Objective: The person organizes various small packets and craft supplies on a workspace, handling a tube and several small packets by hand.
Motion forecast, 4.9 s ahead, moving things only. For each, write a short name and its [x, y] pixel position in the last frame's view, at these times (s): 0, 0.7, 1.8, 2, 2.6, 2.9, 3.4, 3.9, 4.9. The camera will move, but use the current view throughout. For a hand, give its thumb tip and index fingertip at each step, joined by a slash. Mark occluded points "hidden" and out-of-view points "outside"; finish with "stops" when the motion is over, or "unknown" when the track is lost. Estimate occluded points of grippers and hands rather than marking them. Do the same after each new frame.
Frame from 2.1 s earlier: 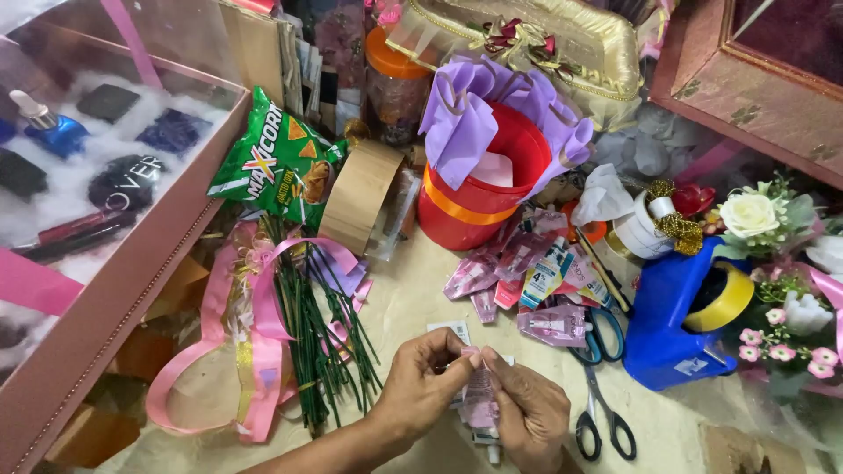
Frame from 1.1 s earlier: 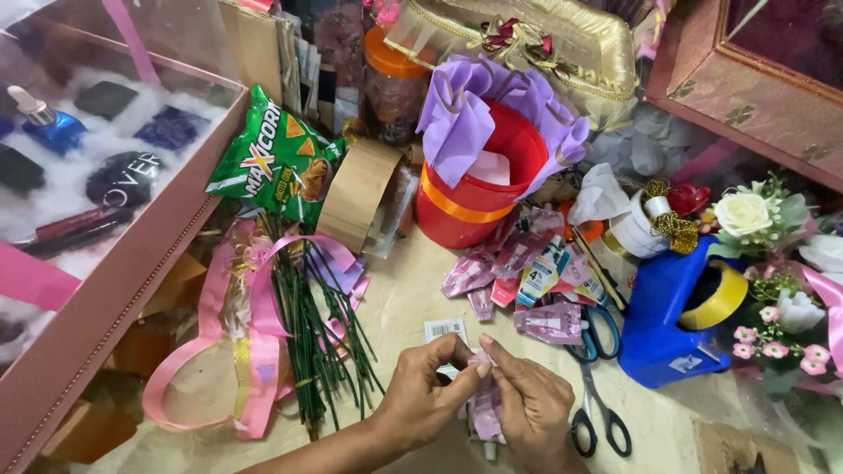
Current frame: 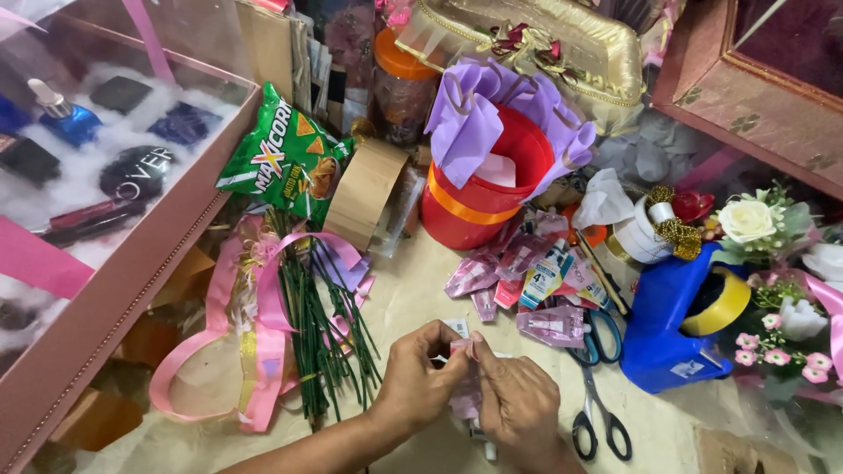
pink sachet: [466, 387] [477, 381] [472, 365] [473, 371] [466, 372] [461, 373] [468, 379] [472, 381] [480, 377]
left hand: [467, 348]/[462, 359] [484, 358]/[484, 349] [471, 332]/[470, 335] [477, 340]/[474, 343] [473, 335]/[467, 343] [472, 336]/[463, 341] [478, 342]/[470, 350] [475, 340]/[468, 352] [486, 349]/[491, 357]
right hand: [483, 363]/[479, 338] [501, 361]/[489, 336] [503, 356]/[478, 356] [491, 357]/[485, 375] [500, 351]/[482, 377] [481, 368]/[481, 382] [477, 361]/[482, 377] [484, 366]/[488, 377] [499, 351]/[490, 356]

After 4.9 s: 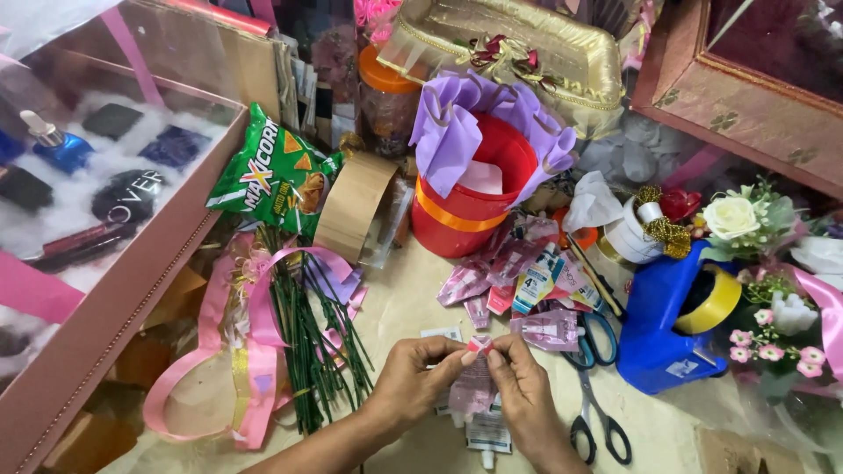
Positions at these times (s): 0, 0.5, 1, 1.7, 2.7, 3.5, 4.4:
pink sachet: [473, 382] [480, 388] [473, 390] [469, 383] [471, 397] [478, 412] [519, 382]
left hand: [477, 354]/[482, 362] [477, 357]/[482, 381] [470, 359]/[472, 369] [466, 353]/[470, 356] [476, 368]/[472, 375] [495, 380]/[489, 389] [537, 358]/[532, 368]
right hand: [491, 356]/[483, 361] [495, 352]/[491, 365] [489, 357]/[482, 364] [484, 366]/[478, 376] [483, 359]/[490, 371] [492, 370]/[499, 385] [538, 391]/[541, 406]

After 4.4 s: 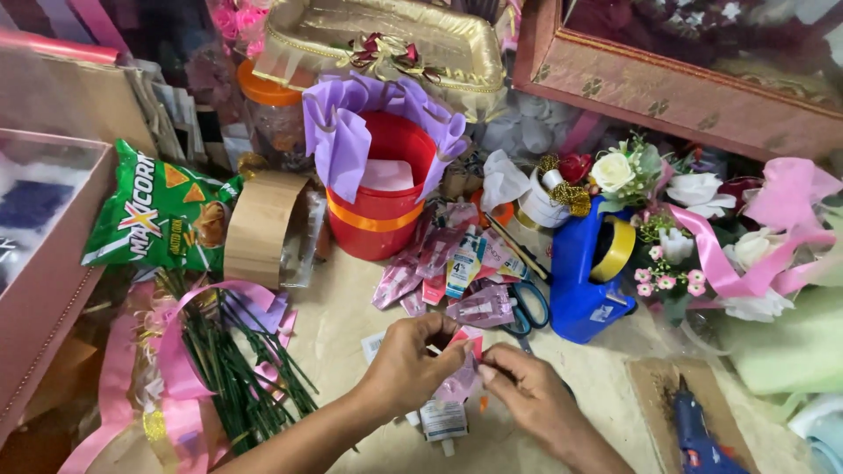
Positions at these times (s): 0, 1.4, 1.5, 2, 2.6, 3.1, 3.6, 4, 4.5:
pink sachet: [460, 367] [463, 347] [463, 348] [465, 351] [464, 347] [460, 345] stops
left hand: [470, 340]/[468, 351] [469, 320]/[465, 336] [470, 321]/[465, 337] [470, 322]/[466, 338] [468, 323]/[467, 334] [469, 313]/[464, 319] stops
right hand: [480, 371]/[485, 385] [620, 308]/[615, 317] [617, 307]/[614, 316] [607, 305]/[601, 320] [608, 309]/[605, 328] [609, 310]/[605, 330] [621, 306]/[616, 315] [615, 310]/[616, 334] [609, 306]/[598, 337]

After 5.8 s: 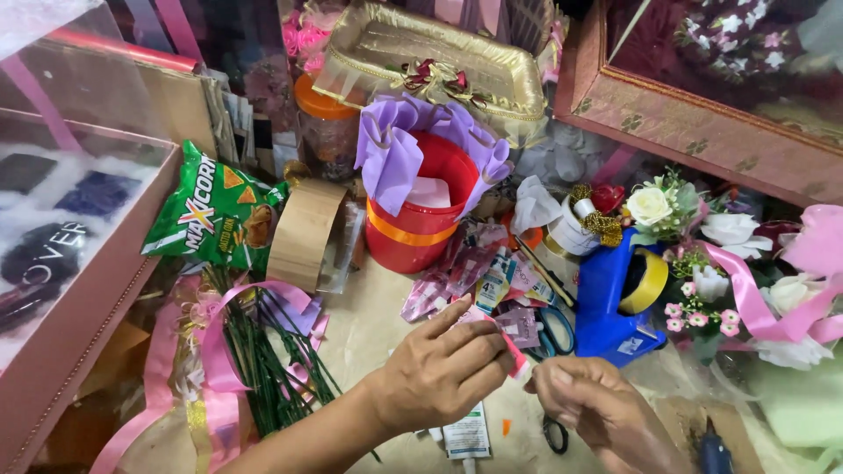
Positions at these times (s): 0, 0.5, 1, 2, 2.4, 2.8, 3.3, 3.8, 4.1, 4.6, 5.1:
pink sachet: [502, 342] [489, 332] [484, 331] [480, 322] [478, 316] [475, 319] [461, 316] [462, 318] [467, 322] [446, 357] [433, 415]
left hand: [503, 361]/[506, 361] [502, 357]/[498, 365] [488, 353]/[489, 363] [483, 321]/[487, 315] [474, 314]/[476, 309] [475, 320]/[482, 307] [459, 299]/[461, 301] [462, 291]/[464, 305] [468, 294]/[469, 307] [447, 325]/[447, 335] [443, 374]/[437, 374]
right hand: [547, 368]/[577, 409] [528, 358]/[567, 396] [515, 356]/[557, 383] [491, 334]/[477, 332] [481, 321]/[478, 332] [484, 316]/[477, 323] [464, 309]/[463, 313] [462, 317]/[475, 319] [460, 327]/[467, 300] [451, 341]/[442, 352] [450, 367]/[462, 402]

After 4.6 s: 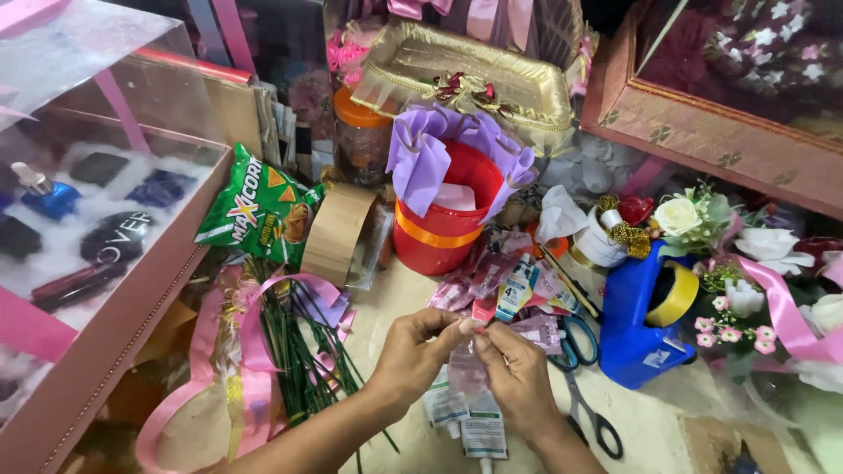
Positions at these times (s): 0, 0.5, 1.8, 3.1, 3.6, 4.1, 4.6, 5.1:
pink sachet: [470, 355] [455, 413] [542, 281] stops
white and green spouted sachet: [483, 427] [483, 427] [486, 412] [461, 405] [460, 406] [464, 413] [459, 419] [462, 404]
left hand: [473, 322]/[472, 333] [468, 369]/[462, 369] [464, 425]/[453, 344] [456, 385]/[452, 399] [461, 388]/[449, 410] [458, 389]/[479, 391] [465, 387]/[478, 403] [461, 387]/[470, 387]
right hand: [477, 338]/[467, 349] [474, 362]/[485, 398] [486, 395]/[484, 356] [475, 373]/[479, 392] [475, 386]/[459, 380] [492, 391]/[475, 376] [484, 395]/[467, 382] [513, 360]/[473, 365]

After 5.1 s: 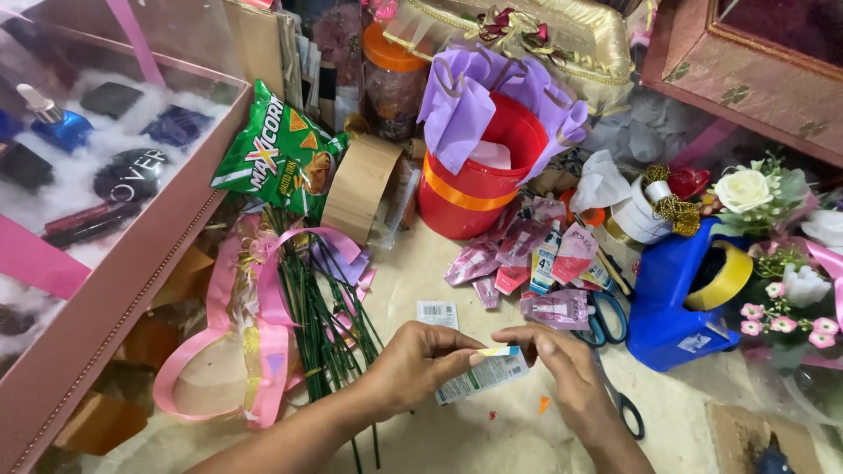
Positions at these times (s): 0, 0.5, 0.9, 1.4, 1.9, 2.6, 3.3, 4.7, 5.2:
white and green spouted sachet: [482, 374] [479, 377] [483, 378] [490, 382] [486, 396] [491, 396] [483, 378] [474, 385] [479, 386]
left hand: [481, 356]/[489, 357] [485, 357]/[495, 358] [482, 351]/[496, 357] [488, 360]/[498, 364] [494, 365]/[499, 378] [487, 368]/[498, 382] [488, 352]/[484, 352] [472, 337]/[467, 348] [478, 344]/[477, 344]
right hand: [540, 334]/[495, 335] [510, 348]/[507, 363] [512, 350]/[513, 363] [522, 342]/[525, 366] [514, 352]/[520, 378] [515, 352]/[516, 373] [513, 349]/[507, 365] [491, 357]/[472, 331] [492, 359]/[481, 324]

